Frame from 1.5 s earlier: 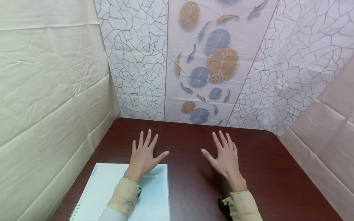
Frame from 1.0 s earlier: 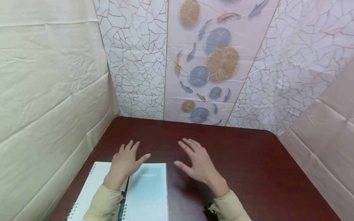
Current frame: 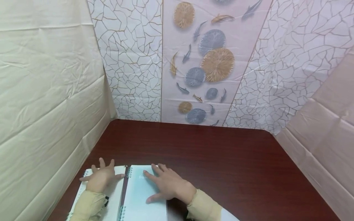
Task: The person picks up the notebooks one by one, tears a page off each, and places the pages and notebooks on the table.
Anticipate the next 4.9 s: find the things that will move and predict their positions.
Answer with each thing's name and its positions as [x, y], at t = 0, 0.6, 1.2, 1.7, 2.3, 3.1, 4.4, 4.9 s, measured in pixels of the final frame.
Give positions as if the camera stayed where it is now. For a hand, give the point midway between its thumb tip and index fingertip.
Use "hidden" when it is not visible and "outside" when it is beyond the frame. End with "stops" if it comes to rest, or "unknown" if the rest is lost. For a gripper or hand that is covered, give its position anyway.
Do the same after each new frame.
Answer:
white spiral notebook with translucent cover: [100, 195] [124, 175] [136, 163] [135, 157] [135, 158] [134, 157] [135, 161] [135, 161]
light blue spiral notebook: [144, 195] [174, 175] [205, 167] [207, 164] stops
left hand: [124, 166] [141, 152] [152, 144] [151, 140] [149, 149] [152, 153] [152, 151] [137, 139]
right hand: [149, 183] [177, 168] [207, 162] [208, 159] [185, 137] [164, 145] [158, 153] [149, 153]

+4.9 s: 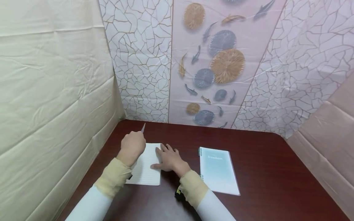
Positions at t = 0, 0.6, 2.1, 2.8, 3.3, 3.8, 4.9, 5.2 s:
left hand: [145, 141] [120, 135] unknown
right hand: [157, 156] [159, 156] [161, 157] [161, 157] [161, 156] [162, 148] stops

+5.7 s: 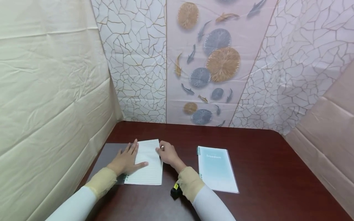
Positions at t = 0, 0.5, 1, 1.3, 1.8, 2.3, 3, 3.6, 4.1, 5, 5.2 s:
right hand: [162, 149] [162, 149] [163, 150] [164, 150] [163, 150] [161, 158] [164, 161] [165, 163] stops

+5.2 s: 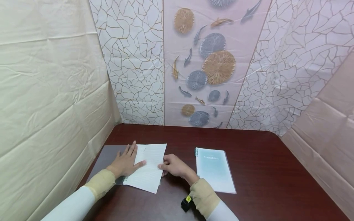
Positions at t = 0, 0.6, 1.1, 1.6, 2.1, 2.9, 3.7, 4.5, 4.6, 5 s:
lined notebook page: [148, 167] [149, 168] [157, 166] [175, 160] [177, 164] stops
right hand: [162, 165] [163, 168] [171, 163] [190, 156] [192, 162] [175, 149] [152, 158] stops

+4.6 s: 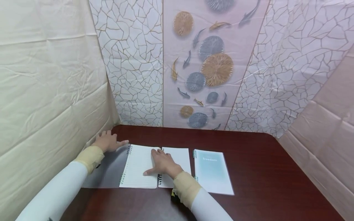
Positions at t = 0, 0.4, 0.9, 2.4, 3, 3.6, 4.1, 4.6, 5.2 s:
left hand: [126, 138] [122, 140] [117, 139] [145, 136] [149, 153] [149, 161] [149, 161] [160, 156] [184, 138]

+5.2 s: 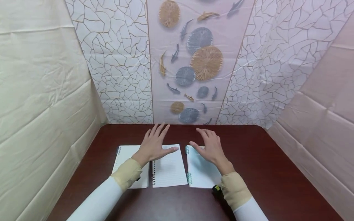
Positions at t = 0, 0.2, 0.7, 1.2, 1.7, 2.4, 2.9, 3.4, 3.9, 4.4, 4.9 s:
left hand: [176, 136] [175, 136] [180, 139] [195, 158] [196, 162] unknown
right hand: [197, 136] [203, 136] [212, 140] [218, 147] [217, 150] [220, 145] [224, 159] [219, 149] [210, 141] [203, 144] [207, 140]

